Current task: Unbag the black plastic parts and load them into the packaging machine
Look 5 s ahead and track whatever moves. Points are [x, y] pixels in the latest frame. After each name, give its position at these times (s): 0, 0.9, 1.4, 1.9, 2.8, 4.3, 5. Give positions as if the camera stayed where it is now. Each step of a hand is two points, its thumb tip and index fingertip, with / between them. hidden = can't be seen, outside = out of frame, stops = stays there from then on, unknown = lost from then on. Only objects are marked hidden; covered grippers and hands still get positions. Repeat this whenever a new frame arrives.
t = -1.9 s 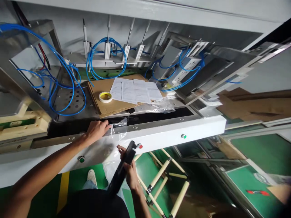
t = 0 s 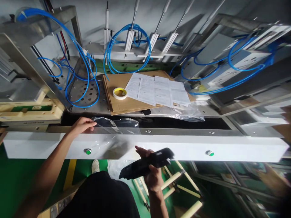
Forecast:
black plastic trim panel: [146, 164] [117, 162] [116, 163] [117, 164] [131, 154] [33, 101] [26, 108]
left hand: [97, 122]/[94, 126] [94, 128]/[94, 121] [90, 119]/[89, 124] unknown
right hand: [149, 161]/[145, 154] [113, 167]/[108, 147] [111, 168]/[107, 145] [113, 170]/[107, 149] [139, 152]/[127, 134] [42, 104]/[46, 96] [91, 159]/[87, 157]

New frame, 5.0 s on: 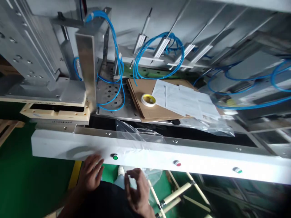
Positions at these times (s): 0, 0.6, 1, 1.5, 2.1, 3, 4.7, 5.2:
clear plastic bag: [139, 139] [139, 139] [139, 139] [139, 139] [135, 148] [133, 145] hidden hidden
black plastic trim panel: hidden hidden hidden hidden hidden hidden outside [63, 217]
clear plastic bag: hidden hidden hidden hidden hidden hidden outside [63, 217]
left hand: [100, 165]/[104, 160] [115, 179]/[119, 171] [119, 173]/[122, 165] [118, 147]/[110, 146] [111, 132]/[108, 136] [122, 141]/[115, 129] outside outside
right hand: [129, 174]/[126, 172] [248, 187]/[251, 184] [243, 177]/[241, 171] [195, 168]/[199, 159] [151, 161]/[152, 138] [143, 162]/[146, 136] unknown

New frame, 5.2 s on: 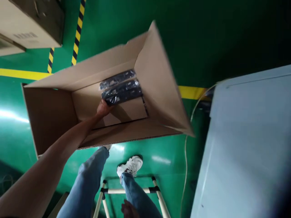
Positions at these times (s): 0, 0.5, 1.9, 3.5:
black plastic trim panel: [123, 93] [119, 103] hidden hidden
clear plastic bag: [123, 93] [119, 103] hidden outside
left hand: [112, 105]/[107, 101] [117, 111]/[111, 114] outside unknown

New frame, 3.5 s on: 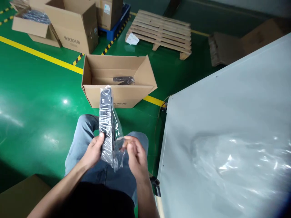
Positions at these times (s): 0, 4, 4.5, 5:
black plastic trim panel: hidden [95, 133] [100, 130] [106, 130]
clear plastic bag: [110, 130] [102, 137] [103, 130] [108, 132]
right hand: [130, 140]/[124, 136] [124, 156]/[120, 155] [110, 151]/[112, 141] [111, 158]/[101, 151]

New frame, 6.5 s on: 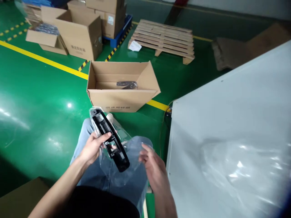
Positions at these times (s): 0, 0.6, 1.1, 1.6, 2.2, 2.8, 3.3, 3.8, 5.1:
black plastic trim panel: [110, 139] [112, 159] [115, 164] [115, 169] [106, 173] [104, 173] [103, 172] [113, 149] [102, 166]
clear plastic bag: [116, 148] [117, 148] [119, 157] [122, 161] [120, 161] [115, 158] [118, 153] [118, 144] [111, 152]
left hand: [112, 131]/[111, 132] [119, 164]/[119, 155] [109, 163]/[112, 157] [105, 170]/[111, 164] [104, 183]/[101, 170] [105, 182]/[116, 170] [106, 180]/[118, 169] [121, 156]/[124, 142] [115, 166]/[116, 157]
right hand: [150, 150]/[142, 145] [144, 142]/[140, 138] [141, 150]/[135, 149] [141, 150]/[141, 161] [136, 150]/[128, 154] [125, 158]/[121, 157] [121, 155]/[122, 157] [151, 141]/[162, 130] [123, 148]/[122, 151]

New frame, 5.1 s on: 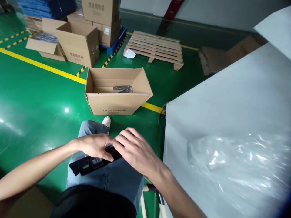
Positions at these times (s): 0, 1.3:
black plastic trim panel: [100, 159] [109, 159]
clear plastic bag: [108, 147] [114, 145]
right hand: [118, 142]/[118, 146] [125, 135]/[121, 140]

